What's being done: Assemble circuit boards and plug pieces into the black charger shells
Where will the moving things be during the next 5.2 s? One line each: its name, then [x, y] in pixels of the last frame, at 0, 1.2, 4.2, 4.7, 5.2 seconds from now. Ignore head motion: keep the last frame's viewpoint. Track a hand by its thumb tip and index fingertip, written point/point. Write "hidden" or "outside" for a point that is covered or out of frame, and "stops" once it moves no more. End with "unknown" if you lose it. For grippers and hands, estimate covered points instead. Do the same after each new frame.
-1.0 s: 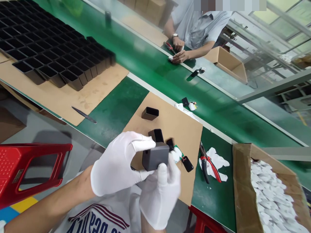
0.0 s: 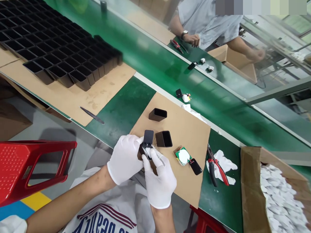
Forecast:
black charger shell with board and plug fitted: [147, 148] [145, 144] [172, 156] [156, 146] [152, 138]
left hand: [141, 148]/[143, 146] [142, 151]/[144, 142] [162, 159]/[164, 134] [136, 148]/[136, 126] [134, 124]/[136, 119]
right hand: [147, 155]/[151, 148] [150, 156]/[151, 152] [162, 153]/[146, 147] [150, 157]/[151, 151] [147, 151]/[147, 140]

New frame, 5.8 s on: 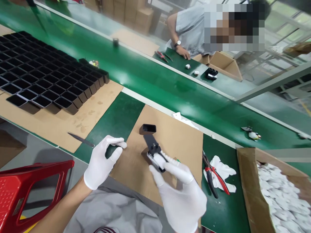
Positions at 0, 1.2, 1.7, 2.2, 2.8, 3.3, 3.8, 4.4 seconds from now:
black charger shell with board and plug fitted: [155, 155] [199, 107] stops
black charger shell: [148, 129] [150, 139] [159, 215] [175, 211] [171, 200] [163, 197] [167, 206] [159, 200]
green circuit board with white pad and black plug piece: hidden [179, 171] [195, 216] [203, 225] [207, 223] [190, 216] [205, 218] [204, 224]
left hand: [120, 145]/[122, 142] [149, 148]/[153, 134] [154, 203]/[167, 193] [190, 214]/[185, 196] [194, 212]/[178, 174] [182, 210]/[168, 176] outside/[172, 189] [174, 220]/[160, 186]
right hand: [154, 165]/[161, 160] [176, 178]/[185, 163] [192, 208]/[192, 198] outside/[210, 204] outside/[178, 179] outside/[172, 186] [200, 231]/[194, 183] [187, 232]/[192, 187]

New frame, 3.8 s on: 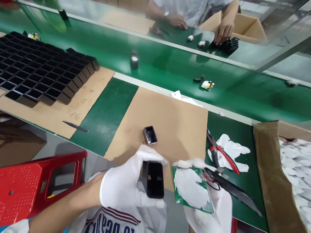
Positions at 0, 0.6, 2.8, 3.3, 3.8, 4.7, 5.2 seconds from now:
black charger shell: [154, 179] [145, 173] hidden [116, 148] [131, 164] [126, 163] [125, 159]
green circuit board with white pad and black plug piece: [191, 188] [188, 194] hidden [199, 145] [182, 153] [144, 171] [136, 156]
green circuit board with white pad, yellow part and black plug piece: [207, 85] [207, 85] [165, 77] [160, 106] stops
left hand: [164, 210]/[162, 164] [162, 193]/[149, 162] unknown
right hand: [189, 203]/[187, 157] [172, 204]/[182, 160] [167, 70]/[172, 75] [215, 128]/[193, 134] unknown

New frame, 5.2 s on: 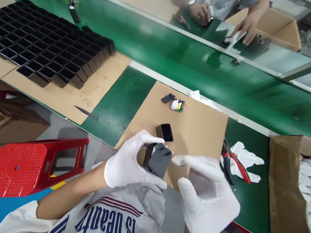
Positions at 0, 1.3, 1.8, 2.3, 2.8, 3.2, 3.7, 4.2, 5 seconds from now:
black charger shell: [154, 159] [155, 149] [146, 149] [137, 142] [116, 163] [122, 162] [124, 158] [123, 144] [139, 137]
green circuit board with white pad and black plug piece: [156, 155] hidden hidden [140, 141] [124, 167] [124, 163] [126, 159] [131, 145] [141, 138]
left hand: [169, 189]/[164, 143] [158, 174]/[152, 130] [147, 167]/[146, 131] [137, 147]/[138, 132] [118, 159]/[125, 149] [120, 130]/[130, 141] [118, 128]/[133, 139] [116, 128]/[121, 134] [134, 137]/[144, 134]
right hand: [170, 171]/[182, 158] [157, 151]/[147, 139] [157, 152]/[148, 140] [143, 149]/[142, 143] [132, 155]/[133, 149] [130, 162]/[132, 152] [132, 157]/[134, 147] [119, 157]/[138, 151] [137, 142]/[137, 132]

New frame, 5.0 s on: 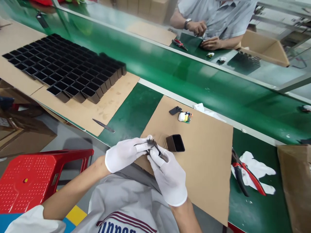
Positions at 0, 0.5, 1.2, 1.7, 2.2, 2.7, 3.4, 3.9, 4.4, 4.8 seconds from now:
black charger shell: [152, 150] [152, 155] [205, 179] [204, 182] [205, 182] [231, 197] [234, 194] [180, 192] [172, 179] [171, 170]
green circuit board with white pad and black plug piece: [154, 150] [154, 154] [208, 183] [208, 186] [210, 187] hidden hidden [188, 193] [181, 182] [181, 171]
red and black pliers: [242, 170] [242, 170] [242, 170] [242, 170] [242, 170] [242, 170] [242, 170] [244, 176] [286, 194] [255, 197]
left hand: [148, 149]/[156, 147] [147, 160]/[153, 143] [161, 162]/[162, 150] [159, 160]/[160, 150] [159, 161]/[160, 152] [160, 161]/[159, 152] [169, 177]/[174, 164] [189, 203]/[185, 189] [175, 187]/[180, 168] [175, 182]/[183, 156]
right hand: [150, 154]/[148, 145] [154, 159]/[158, 147] [208, 184]/[209, 181] [202, 186]/[210, 182] [204, 188]/[212, 185] [223, 199]/[233, 189] [231, 197]/[221, 190] [250, 195]/[250, 196] outside/[295, 211] unknown

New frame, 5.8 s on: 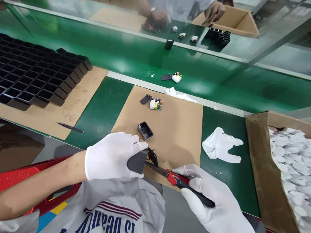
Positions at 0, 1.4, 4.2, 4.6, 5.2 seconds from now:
black charger shell: [138, 161] [125, 129] [145, 109] [145, 109] [147, 107]
green circuit board with white pad and black plug piece: [147, 159] [178, 135] hidden hidden hidden
red and black pliers: [176, 179] [248, 162] [188, 108] [188, 108] hidden
left hand: [140, 174]/[144, 147] [131, 137]/[131, 119] [151, 118]/[154, 98] [149, 118]/[153, 98] [153, 118]/[153, 97]
right hand: [179, 182]/[185, 195] [248, 166]/[244, 172] [150, 112]/[148, 92] unknown

